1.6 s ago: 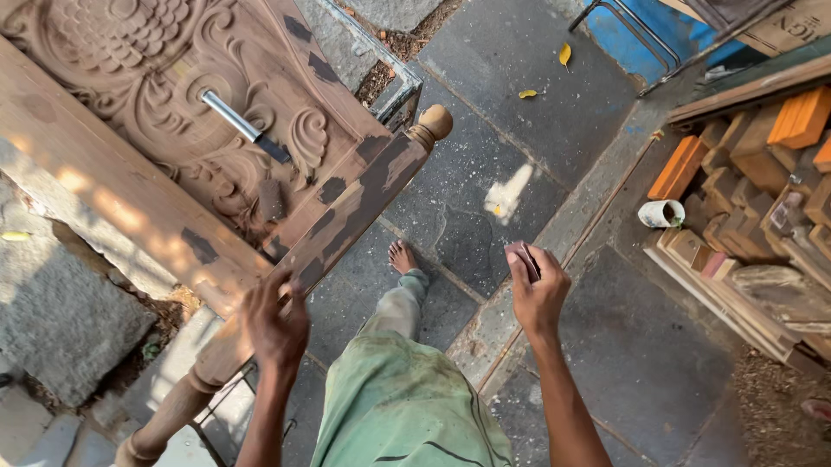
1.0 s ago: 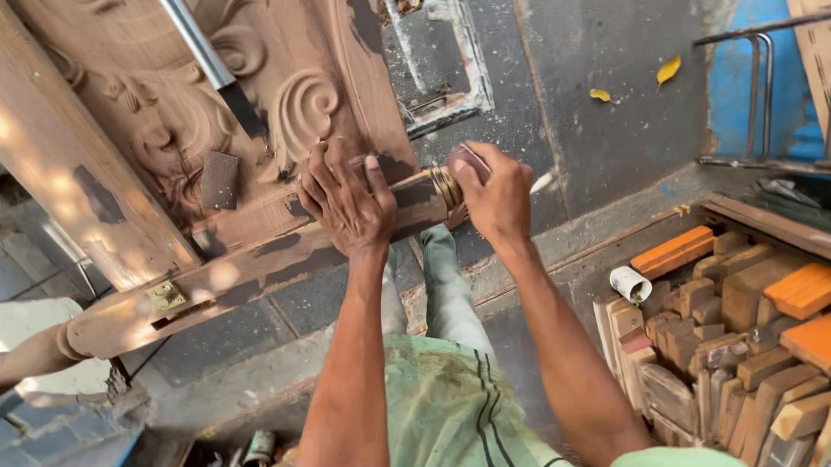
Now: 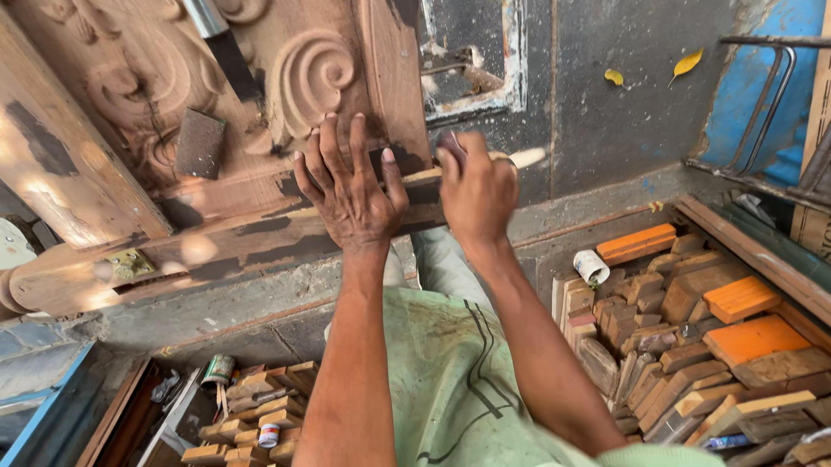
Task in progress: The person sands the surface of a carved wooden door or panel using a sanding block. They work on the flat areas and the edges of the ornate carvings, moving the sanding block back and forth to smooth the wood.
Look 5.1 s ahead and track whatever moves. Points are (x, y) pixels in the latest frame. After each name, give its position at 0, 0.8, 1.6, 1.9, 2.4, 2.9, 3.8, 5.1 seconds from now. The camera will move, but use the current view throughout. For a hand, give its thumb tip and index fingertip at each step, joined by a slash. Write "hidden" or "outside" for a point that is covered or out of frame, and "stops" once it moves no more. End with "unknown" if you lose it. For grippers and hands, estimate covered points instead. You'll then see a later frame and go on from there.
small folded maroon sandpaper: (449, 145) (462, 180) (478, 172) (452, 149) (451, 175) (446, 169) (434, 148) (435, 163)
right hand: (446, 159)/(460, 149) (455, 175)/(463, 165) (477, 179)/(483, 184) (454, 161)/(457, 161) (454, 181)/(453, 175) (458, 185)/(456, 185) (435, 155)/(439, 154) (447, 172)/(444, 163)

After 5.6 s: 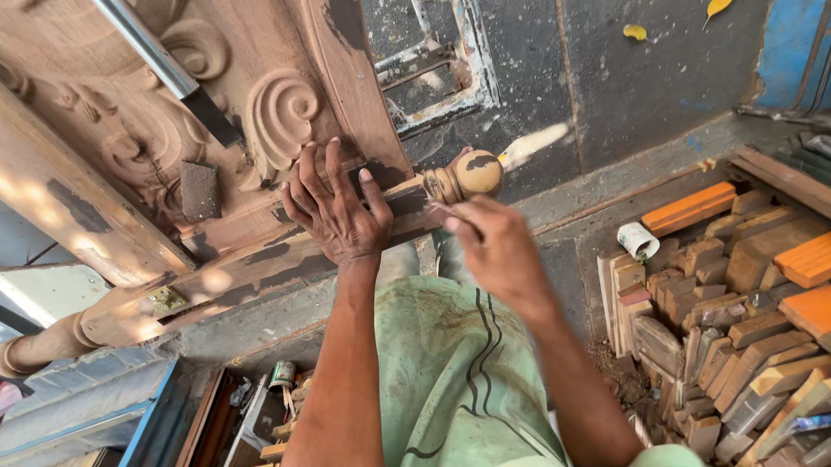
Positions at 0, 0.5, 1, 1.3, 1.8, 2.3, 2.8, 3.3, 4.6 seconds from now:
small folded maroon sandpaper: (447, 214) (403, 175) (423, 167) (415, 166) (459, 180) (430, 214) (454, 177) (484, 189) hidden
right hand: (458, 213)/(457, 209) (417, 194)/(410, 173) (424, 181)/(419, 169) (424, 193)/(421, 161) (468, 187)/(465, 161) (440, 230)/(432, 197) (453, 223)/(458, 167) (489, 233)/(477, 200) (500, 169)/(480, 146)

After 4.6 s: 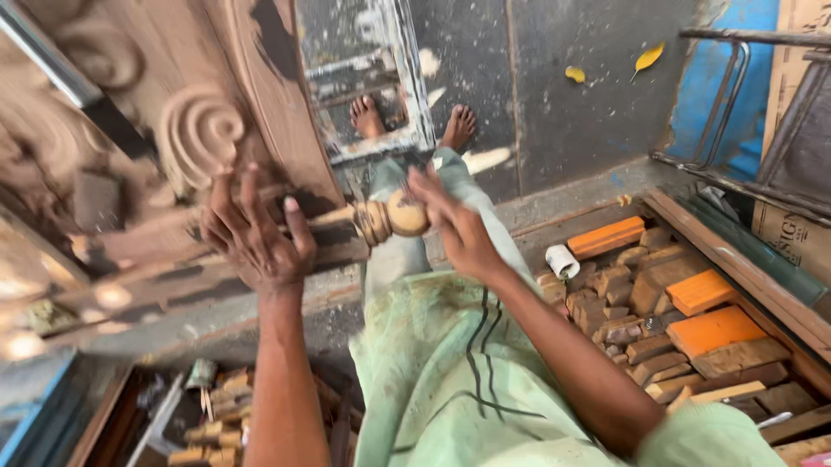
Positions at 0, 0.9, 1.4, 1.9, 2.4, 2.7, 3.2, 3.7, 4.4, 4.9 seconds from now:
small folded maroon sandpaper: hidden hidden hidden hidden (439, 178) (458, 197) (487, 225) (405, 204) hidden hidden
left hand: (292, 198)/(257, 167) (341, 137)/(301, 87) (376, 38)/outside (359, 34)/outside (359, 33)/outside (367, 28)/outside (359, 45)/outside (357, 43)/outside (362, 34)/outside (358, 39)/outside
right hand: (430, 209)/(414, 183) (428, 221)/(423, 179) (412, 193)/(402, 174) (421, 216)/(408, 187) (439, 208)/(436, 164) (386, 237)/(390, 192) (483, 236)/(474, 195) (412, 217)/(404, 183) (435, 227)/(420, 195) (420, 242)/(378, 204)

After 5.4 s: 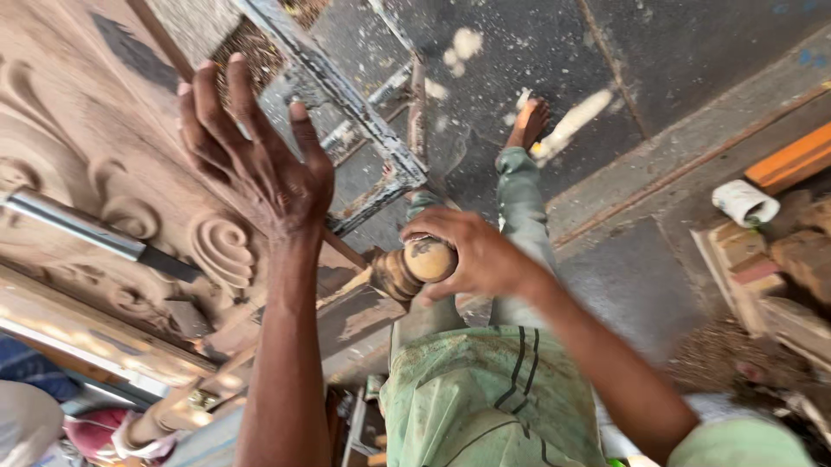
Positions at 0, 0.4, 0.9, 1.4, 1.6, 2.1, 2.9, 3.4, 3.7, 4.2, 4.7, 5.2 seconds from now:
small folded maroon sandpaper: hidden hidden (459, 276) (445, 261) (439, 222) (421, 236) hidden hidden (464, 279) (437, 238) (472, 280) (420, 237)
left hand: (290, 101)/(230, 61) (288, 101)/(223, 62) (298, 113)/(238, 69) (302, 107)/(240, 61) (298, 106)/(238, 60) (297, 98)/(234, 56) (300, 103)/(240, 63) (297, 99)/(237, 60) (300, 98)/(238, 57) (312, 99)/(261, 57) (319, 94)/(265, 56) (306, 112)/(260, 78)
right hand: (422, 302)/(404, 226) (405, 273)/(451, 221) (469, 299)/(458, 252) (458, 291)/(443, 253) (463, 221)/(436, 202) (414, 274)/(421, 232) (436, 250)/(420, 217) (433, 279)/(421, 195) (448, 297)/(479, 250) (477, 290)/(427, 233) (429, 305)/(460, 246) (426, 304)/(416, 232)

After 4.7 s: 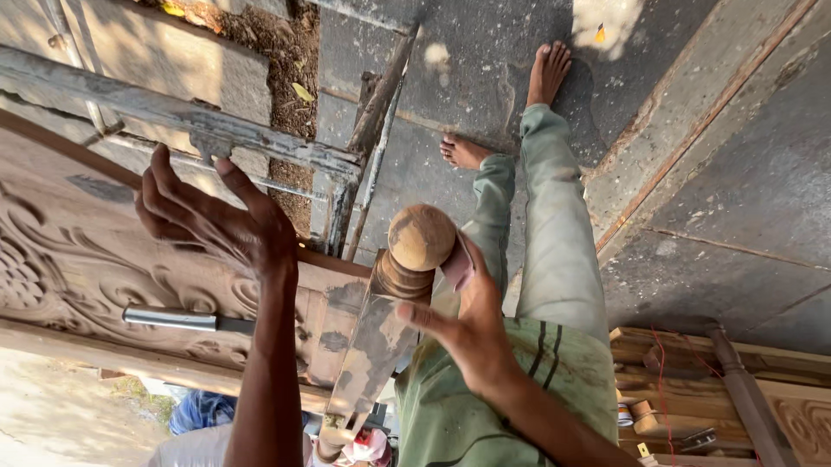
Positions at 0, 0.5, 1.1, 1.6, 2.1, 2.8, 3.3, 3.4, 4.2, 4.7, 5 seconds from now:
small folded maroon sandpaper: (457, 263) (388, 239) (420, 214) (447, 235) (381, 223) (451, 264) (391, 211) (391, 211) (387, 209) (384, 206) hidden
left hand: (221, 161)/(167, 156) (219, 182)/(174, 175) (215, 167)/(166, 160) (217, 157)/(165, 152) (209, 151)/(163, 148) (227, 166)/(163, 161) (252, 170)/(180, 156) (261, 164)/(192, 155) (250, 167)/(177, 158) (245, 173)/(174, 159) (227, 176)/(181, 163)
right hand: (403, 313)/(438, 229) (420, 307)/(385, 235) (447, 282)/(389, 225) (409, 270)/(439, 214) (456, 247)/(373, 237) (476, 251)/(451, 234) (459, 173)/(366, 201) (464, 154)/(365, 210) (391, 154)/(341, 248) (364, 216)/(383, 167) (402, 291)/(391, 221)

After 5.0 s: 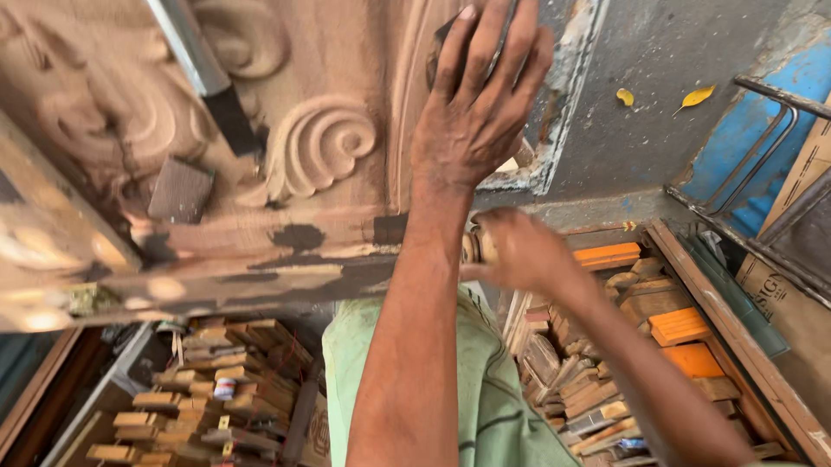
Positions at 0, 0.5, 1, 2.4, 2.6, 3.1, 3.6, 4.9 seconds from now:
left hand: (504, 75)/(527, 32) (488, 81)/(518, 35) (494, 75)/(524, 23) (490, 75)/(515, 18) (481, 86)/(516, 30) (485, 81)/(526, 28) (481, 78)/(513, 25) (32, 225)/outside
right hand: (463, 273)/(481, 217) (493, 285)/(474, 222) (566, 279)/(552, 245) (446, 264)/(443, 218) (451, 290)/(450, 237) (471, 254)/(457, 222) (505, 245)/(500, 210) (487, 223)/(511, 210)

